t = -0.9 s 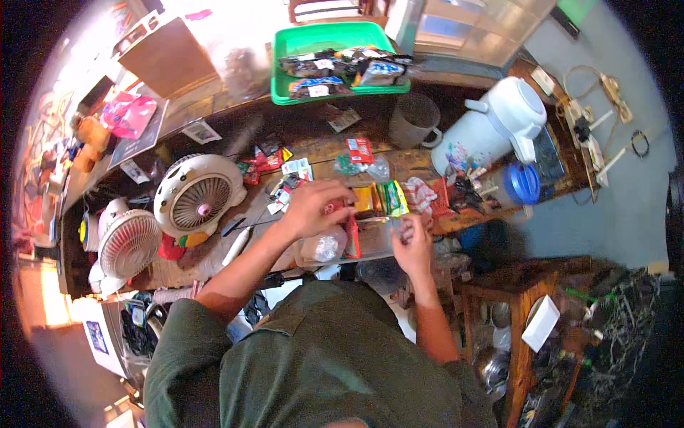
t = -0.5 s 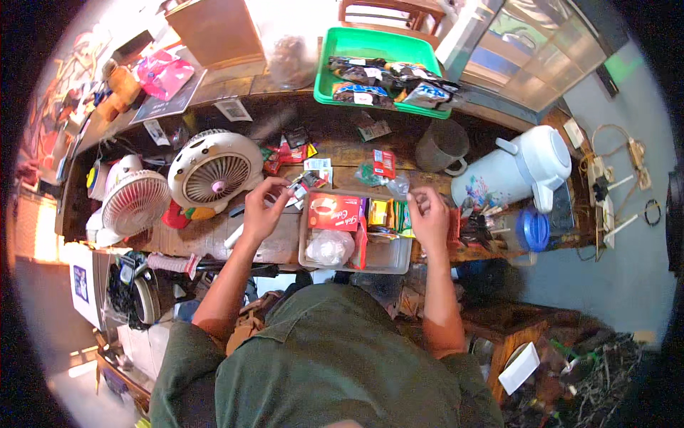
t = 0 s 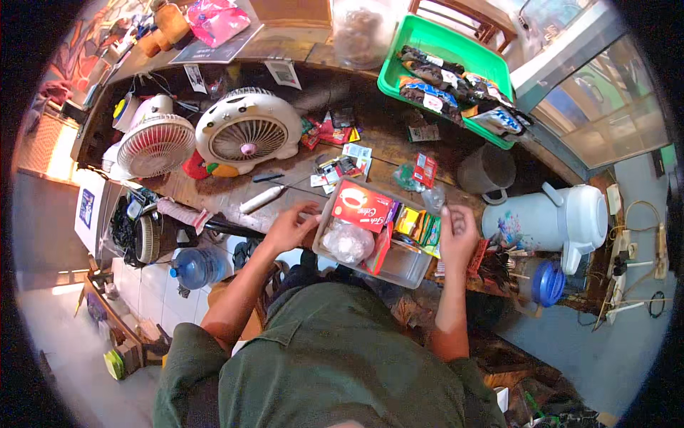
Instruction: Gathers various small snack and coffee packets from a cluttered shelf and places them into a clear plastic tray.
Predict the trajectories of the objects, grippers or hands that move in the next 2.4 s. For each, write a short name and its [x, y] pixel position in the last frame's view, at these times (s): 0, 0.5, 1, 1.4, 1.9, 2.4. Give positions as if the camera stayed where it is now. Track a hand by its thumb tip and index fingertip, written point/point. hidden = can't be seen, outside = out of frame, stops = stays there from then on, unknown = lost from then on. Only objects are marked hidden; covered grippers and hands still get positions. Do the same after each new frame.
clear plastic tray with tea box and packets: [376, 232] [376, 233] [343, 254] [264, 299] [247, 309] [246, 309]
left hand: [318, 216]/[316, 204] [324, 231]/[323, 209] [287, 277]/[281, 253] [235, 332]/[223, 315] [248, 340]/[238, 332] [247, 338]/[238, 332]
right hand: [442, 210]/[447, 210] [423, 276]/[428, 275] [411, 288]/[413, 278] [327, 310]/[326, 299] [275, 295]/[276, 286] [270, 301]/[272, 289]

